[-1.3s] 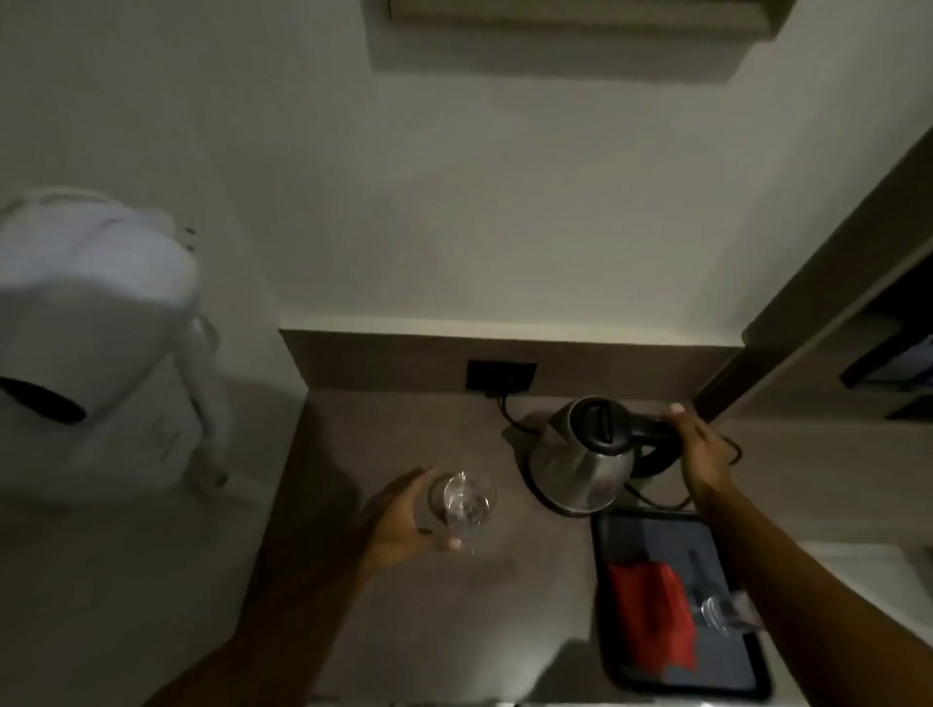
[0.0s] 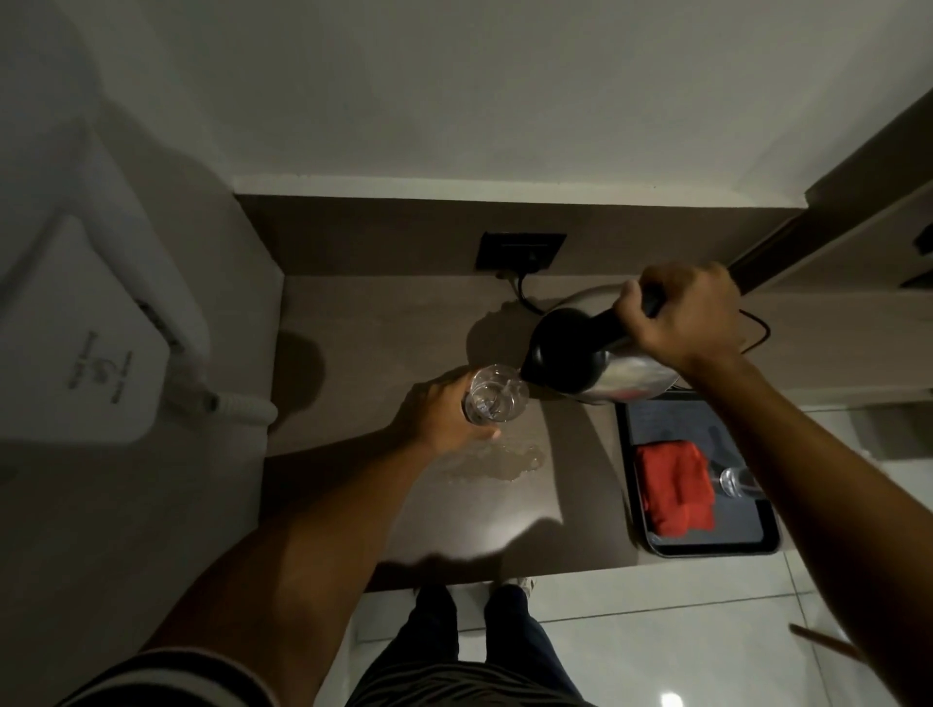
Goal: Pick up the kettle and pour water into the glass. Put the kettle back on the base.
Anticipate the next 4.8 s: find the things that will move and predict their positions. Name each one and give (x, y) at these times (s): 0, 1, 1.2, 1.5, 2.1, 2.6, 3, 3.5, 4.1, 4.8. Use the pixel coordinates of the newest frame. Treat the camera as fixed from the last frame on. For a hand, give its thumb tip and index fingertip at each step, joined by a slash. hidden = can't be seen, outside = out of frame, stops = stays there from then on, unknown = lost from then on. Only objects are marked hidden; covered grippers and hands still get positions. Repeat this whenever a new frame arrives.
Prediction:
steel electric kettle with black handle: (601, 347) (627, 342) (635, 338) (642, 332) (629, 346) (614, 351) (610, 357) (624, 328) stops
left hand: (505, 435)/(484, 372) (505, 433)/(483, 371) (504, 434)/(483, 372) (505, 435)/(484, 374) (506, 435)/(482, 373) (504, 434)/(482, 373) (504, 435)/(482, 374) (507, 436)/(484, 368) (504, 436)/(481, 369) (474, 432)/(452, 376)
right hand: (630, 280)/(640, 314) (632, 254)/(672, 293) (641, 246)/(683, 285) (649, 236)/(691, 275) (629, 257)/(675, 293) (617, 273)/(652, 309) (669, 280)/(664, 318) (722, 297)/(717, 314) (733, 298)/(728, 309) (643, 472)/(675, 440)

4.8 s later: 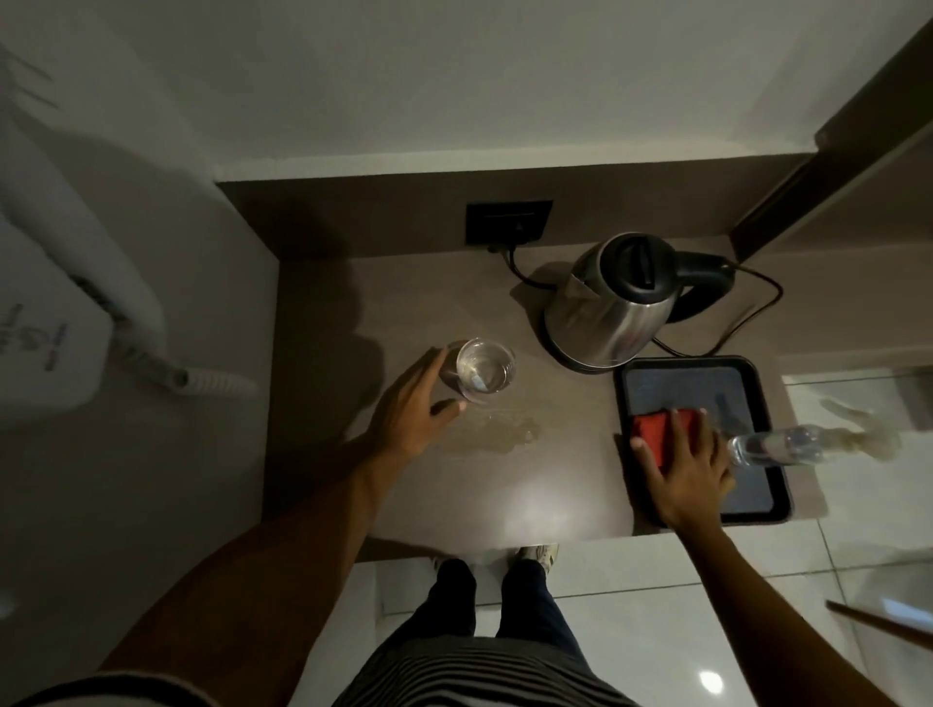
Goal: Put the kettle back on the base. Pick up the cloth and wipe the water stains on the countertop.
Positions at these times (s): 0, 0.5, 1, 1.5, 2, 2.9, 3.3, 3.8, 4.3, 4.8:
red cloth: (671, 440) (661, 429) (534, 413) (417, 454) (484, 435) (412, 506) (466, 448) (539, 413) (353, 559) (681, 445)
left hand: (464, 406)/(442, 352) (400, 429)/(386, 394) (398, 429)/(385, 390) (372, 420)/(373, 393) (373, 420)/(378, 399) (360, 424)/(366, 404) (373, 422)/(370, 401) (380, 428)/(369, 402) (383, 429)/(371, 402) (419, 446)/(389, 404)
right hand: (639, 441)/(674, 408) (647, 449)/(671, 420) (539, 419)/(558, 392) (400, 480)/(425, 442) (468, 446)/(494, 419) (411, 526)/(398, 488) (451, 459)/(476, 430) (535, 423)/(554, 390) (347, 571)/(353, 556) (677, 442)/(693, 425)

